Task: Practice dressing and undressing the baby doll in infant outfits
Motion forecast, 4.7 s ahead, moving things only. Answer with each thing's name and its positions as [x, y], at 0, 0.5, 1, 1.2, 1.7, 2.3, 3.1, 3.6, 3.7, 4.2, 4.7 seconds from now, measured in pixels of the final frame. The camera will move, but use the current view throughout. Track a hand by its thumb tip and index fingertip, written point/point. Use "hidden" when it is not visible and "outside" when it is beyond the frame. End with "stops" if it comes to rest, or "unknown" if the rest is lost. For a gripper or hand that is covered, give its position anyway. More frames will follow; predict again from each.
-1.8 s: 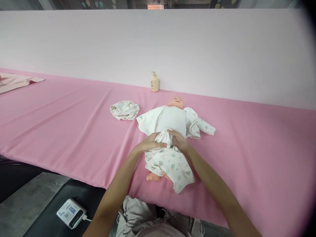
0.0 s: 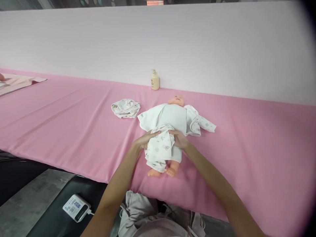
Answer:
white patterned baby pants: [159, 149] [160, 148] [160, 148] [160, 148] [160, 150] [160, 150] [160, 148] [159, 147] [160, 148] [157, 155] [155, 157]
left hand: [161, 133]/[165, 132] [161, 136]/[164, 132] [161, 136]/[164, 132] [160, 141]/[165, 134] unknown
right hand: [166, 132]/[162, 130] [164, 144]/[158, 135] [168, 142]/[160, 134] [168, 145]/[161, 137] [173, 138]/[172, 141] [170, 146]/[170, 146] [179, 133]/[174, 131] [179, 156]/[169, 150] [179, 154]/[171, 149] [171, 149]/[172, 148] [163, 143]/[162, 142]

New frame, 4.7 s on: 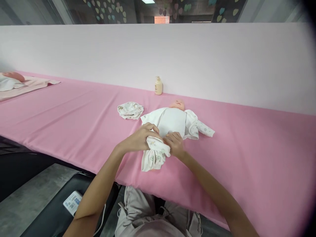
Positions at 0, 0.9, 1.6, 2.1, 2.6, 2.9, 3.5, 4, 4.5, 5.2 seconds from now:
white patterned baby pants: [155, 152] [167, 145] [168, 146] [168, 153] [166, 151] [167, 144] [167, 138] [169, 138] [169, 141] [171, 140]
left hand: [157, 147]/[163, 143] [162, 153]/[169, 143] [176, 174]/[181, 175] [176, 134]/[177, 136] [176, 139]/[172, 142] [173, 127]/[165, 129] [166, 116]/[159, 120] [163, 114]/[168, 117] [165, 113]/[163, 116] [161, 109]/[160, 112]
right hand: [163, 142]/[163, 142] [166, 138]/[166, 140] [179, 126]/[185, 132] [180, 141]/[181, 139] [175, 140]/[176, 143] [180, 131]/[180, 134] [182, 120]/[188, 126] unknown

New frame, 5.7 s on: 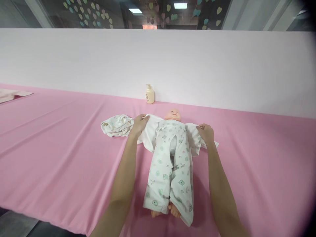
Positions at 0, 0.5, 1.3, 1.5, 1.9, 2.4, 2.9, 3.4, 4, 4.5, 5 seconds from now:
left hand: [150, 117]/[150, 118] [172, 127]/[171, 135] [181, 129]/[181, 123] [172, 126]/[173, 125] [170, 121]/[170, 120] [171, 123]/[173, 121] [170, 122]/[172, 121] [171, 122]/[173, 123] [170, 122]/[171, 119] [174, 128]/[177, 129] [174, 127]/[175, 125]
right hand: [198, 127]/[198, 128] [184, 127]/[183, 127] [188, 123]/[186, 125] [177, 126]/[179, 125] [182, 130]/[179, 130] [175, 119]/[173, 120] [175, 120]/[174, 126] [173, 124]/[172, 124] [174, 121]/[175, 124] [178, 128]/[179, 128] [180, 127]/[178, 130]

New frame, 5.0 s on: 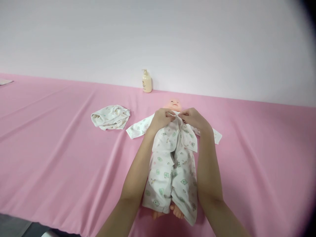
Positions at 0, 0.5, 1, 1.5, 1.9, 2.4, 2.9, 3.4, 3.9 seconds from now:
left hand: [174, 119]/[176, 117] [175, 117]/[175, 111] [174, 119]/[177, 113] [178, 131]/[181, 132] [174, 130]/[177, 132] [175, 126]/[176, 122] [175, 125]/[172, 120] stops
right hand: [181, 118]/[179, 123] [176, 119]/[175, 119] [183, 116]/[183, 118] [184, 135]/[182, 132] [185, 131]/[185, 130] [180, 125]/[181, 131] [181, 126]/[180, 131] [179, 127]/[177, 129] [177, 129]/[175, 129]

